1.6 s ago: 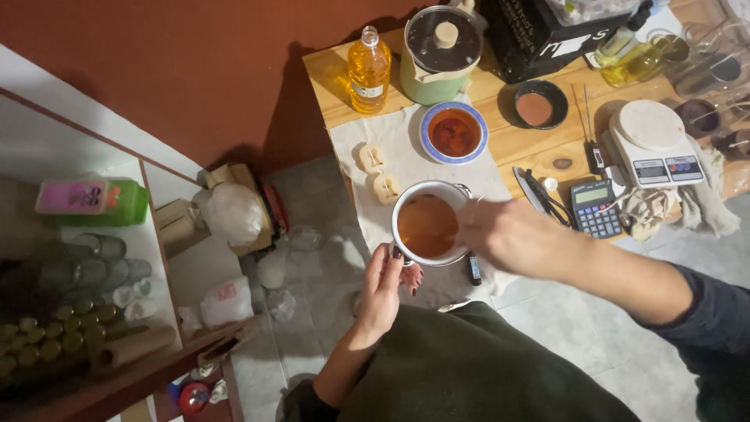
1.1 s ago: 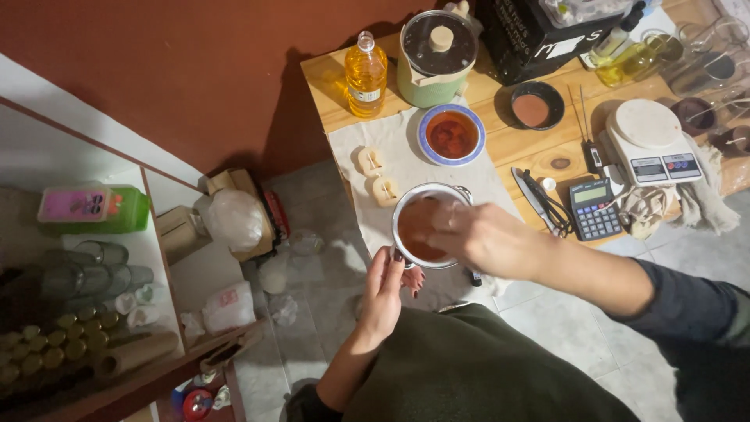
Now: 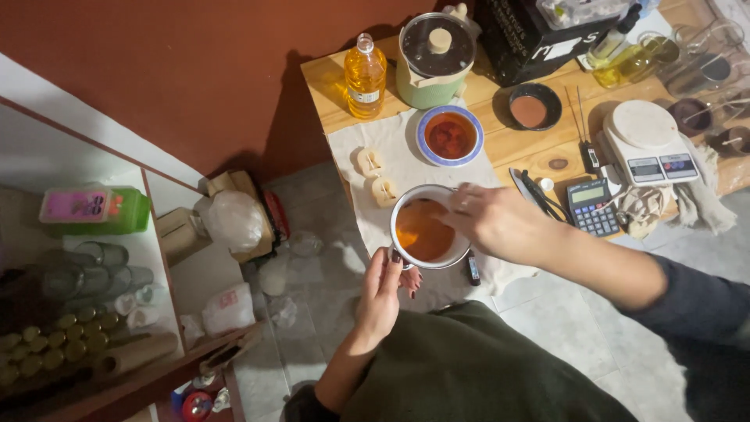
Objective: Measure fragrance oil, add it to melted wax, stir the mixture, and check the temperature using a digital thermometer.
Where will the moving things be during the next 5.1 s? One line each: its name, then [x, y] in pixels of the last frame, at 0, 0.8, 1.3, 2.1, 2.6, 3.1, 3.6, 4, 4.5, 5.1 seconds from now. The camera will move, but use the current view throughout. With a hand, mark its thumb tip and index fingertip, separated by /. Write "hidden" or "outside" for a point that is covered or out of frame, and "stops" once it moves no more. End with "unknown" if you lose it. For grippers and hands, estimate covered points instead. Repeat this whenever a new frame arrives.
white enamel mug: [429, 226] [426, 223] [428, 217] [440, 210] [436, 209] [434, 209] [442, 212] [442, 221] [440, 233] [438, 235]
wooden stir stick: [436, 216] [434, 240] [433, 182] [460, 220] [452, 221] [422, 201] [455, 204] [464, 232] hidden hidden
left hand: [394, 255]/[406, 265] [392, 253]/[403, 262] [397, 248]/[404, 255] [413, 250]/[417, 255] [409, 250]/[418, 250] [406, 250]/[416, 250] [405, 250]/[415, 253] [400, 255]/[413, 258] [403, 263]/[415, 270] [403, 264]/[415, 270]
right hand: [464, 238]/[442, 223] [466, 241]/[444, 229] [476, 200]/[446, 184] [480, 239]/[475, 227] [478, 231]/[473, 221] [458, 214]/[452, 206] [504, 197]/[497, 192] [480, 243]/[469, 229] [474, 242]/[454, 223] [465, 245]/[448, 230]

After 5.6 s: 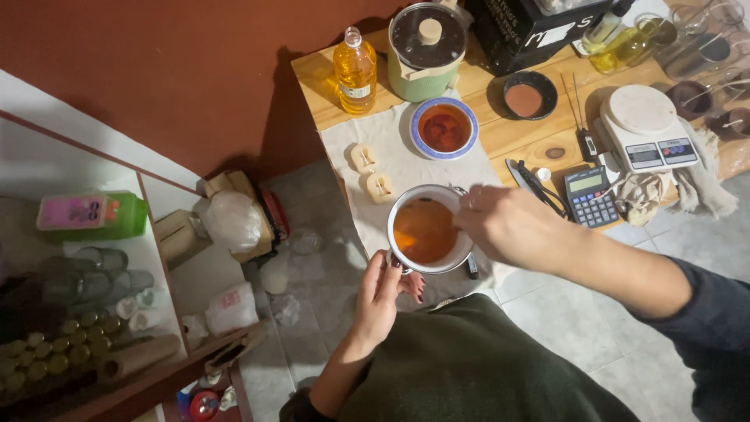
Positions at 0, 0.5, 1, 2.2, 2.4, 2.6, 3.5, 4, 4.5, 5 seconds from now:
white enamel mug: [430, 229] [428, 228] [430, 228] [420, 216] [418, 216] [417, 217] [433, 212] [388, 187] [390, 202] [402, 196]
wooden stir stick: hidden hidden hidden [425, 200] [434, 235] [427, 241] [454, 212] [366, 207] [402, 193] [409, 206]
left hand: [396, 261]/[407, 268] [400, 261]/[415, 258] [400, 259]/[414, 260] [400, 255]/[403, 259] [400, 255]/[403, 259] [398, 255]/[402, 260] [398, 235]/[401, 240] [346, 204]/[353, 207] [348, 204]/[353, 211] [365, 185]/[365, 195]
right hand: [467, 241]/[452, 231] [459, 244]/[449, 236] [465, 224]/[448, 213] [455, 218]/[448, 210] [451, 239]/[446, 232] [452, 245]/[445, 238] [463, 223]/[459, 213] [387, 218]/[383, 210] [410, 213]/[410, 202] [407, 222]/[411, 213]

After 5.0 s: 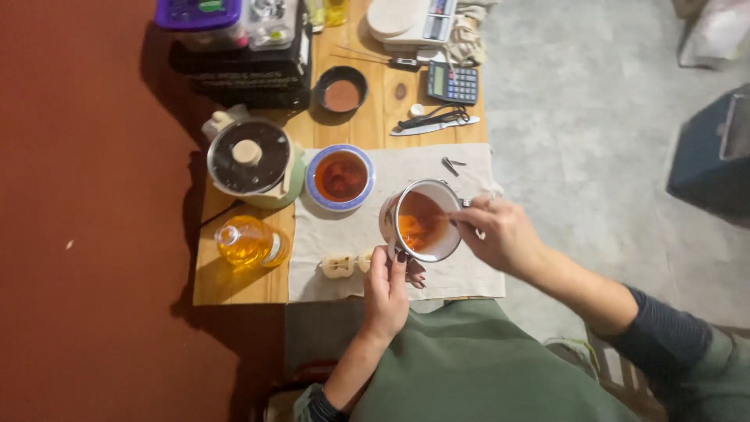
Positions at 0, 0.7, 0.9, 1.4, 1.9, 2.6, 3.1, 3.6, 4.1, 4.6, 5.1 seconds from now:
white enamel mug: [424, 220] [430, 216] [434, 214] [435, 209] [438, 210] [441, 207] [443, 212] [443, 215] [443, 217] [444, 219] [450, 224]
wooden stir stick: [443, 217] [448, 209] [446, 205] [450, 213] [435, 237] [443, 236] [451, 206] [455, 217] [444, 239] [452, 240] [459, 232]
left hand: [401, 254]/[407, 258] [405, 244]/[410, 250] [408, 240]/[413, 246] [410, 237]/[415, 242] [415, 238]/[419, 243] [420, 237]/[419, 244] [421, 239]/[423, 247] [422, 244]/[422, 248] [418, 246]/[422, 248] [419, 247]/[423, 253] [426, 252]/[430, 257]
right hand: [458, 224]/[452, 217] [462, 222]/[459, 213] [461, 220]/[456, 209] [464, 222]/[459, 218] [457, 242]/[450, 236] [461, 240]/[456, 235] [468, 216]/[462, 210] [469, 226]/[465, 218] [460, 243]/[458, 238] [467, 242]/[462, 237] [475, 242]/[472, 234]

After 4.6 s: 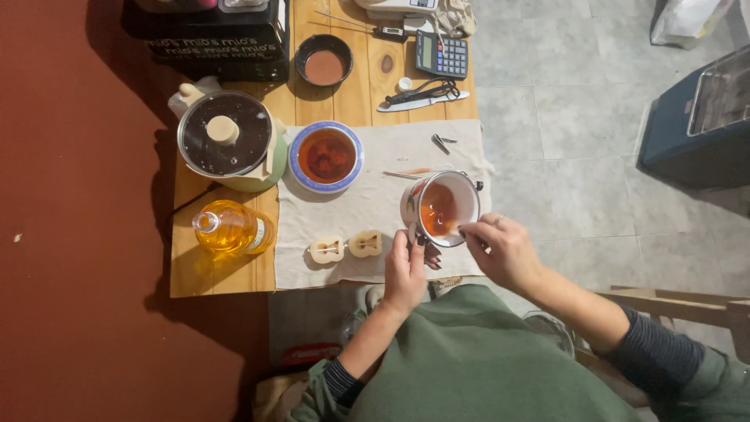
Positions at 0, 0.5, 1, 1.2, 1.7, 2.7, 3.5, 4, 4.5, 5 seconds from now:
white enamel mug: [444, 207] [450, 212] [455, 219] [455, 218] [464, 222] [474, 218] [479, 218] [478, 217] [465, 208] [459, 210]
wooden stir stick: [455, 230] [477, 220] [494, 229] [490, 231] [492, 219] [541, 190] [578, 170] [573, 190] [549, 194] [566, 184]
left hand: [420, 237]/[424, 243] [427, 242]/[430, 246] [431, 247]/[434, 252] [432, 247]/[434, 251] [441, 250]/[442, 254] [454, 242]/[456, 243] [460, 243]/[456, 242] [463, 241]/[462, 246] [449, 236]/[452, 241] [442, 236]/[446, 240]
right hand: [471, 231]/[466, 226] [479, 230]/[476, 223] [484, 235]/[481, 227] [481, 242]/[476, 235] [490, 239]/[485, 232] [502, 225]/[491, 217] [533, 225]/[527, 216] [535, 223]/[528, 219] [536, 211]/[531, 214] [527, 213]/[522, 209]

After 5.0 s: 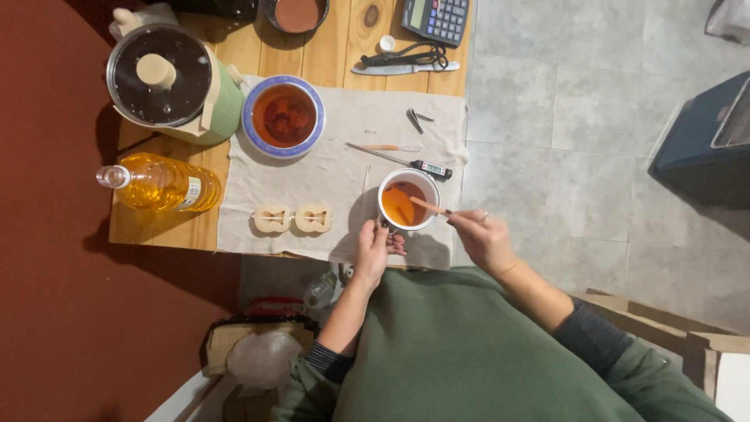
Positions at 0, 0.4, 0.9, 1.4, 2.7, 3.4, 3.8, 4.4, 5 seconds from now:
white enamel mug: [408, 199] [406, 199] [376, 210] [332, 213] [342, 222] stops
wooden stir stick: [430, 207] [451, 215] [427, 202] [401, 221] stops
digital probe thermometer: [420, 166] [420, 166] [420, 166] [442, 168] [459, 222] [460, 219] [458, 217] [459, 231] [451, 236]
left hand: [384, 223]/[389, 228] [381, 223]/[386, 230] [353, 239]/[356, 245] [311, 253]/[313, 260] [322, 264]/[322, 270] [324, 263]/[324, 269] stops
right hand: [463, 218]/[458, 212] [484, 235]/[477, 227] [438, 204]/[441, 192] [457, 186]/[462, 173] [478, 247]/[483, 225] stops

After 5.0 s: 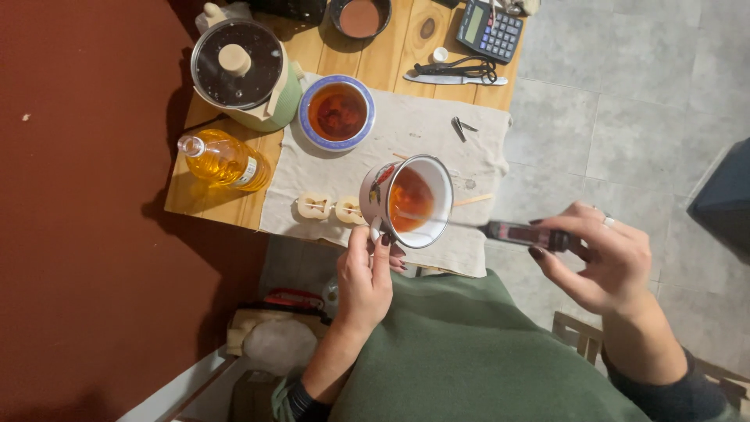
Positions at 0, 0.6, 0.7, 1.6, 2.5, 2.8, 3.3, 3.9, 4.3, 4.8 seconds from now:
digital probe thermometer: [503, 231] [514, 215] [502, 223] [505, 226] [508, 218] [498, 235] [501, 244] [554, 213] [496, 240] [498, 234]
right hand: [545, 235]/[549, 213] [545, 237]/[548, 213] [546, 235]/[548, 210] [500, 232]/[496, 211] [499, 237]/[490, 218] [499, 239]/[492, 219] [499, 241]/[492, 222] [543, 223]/[540, 201] [496, 242]/[490, 218] [498, 238]/[491, 217]

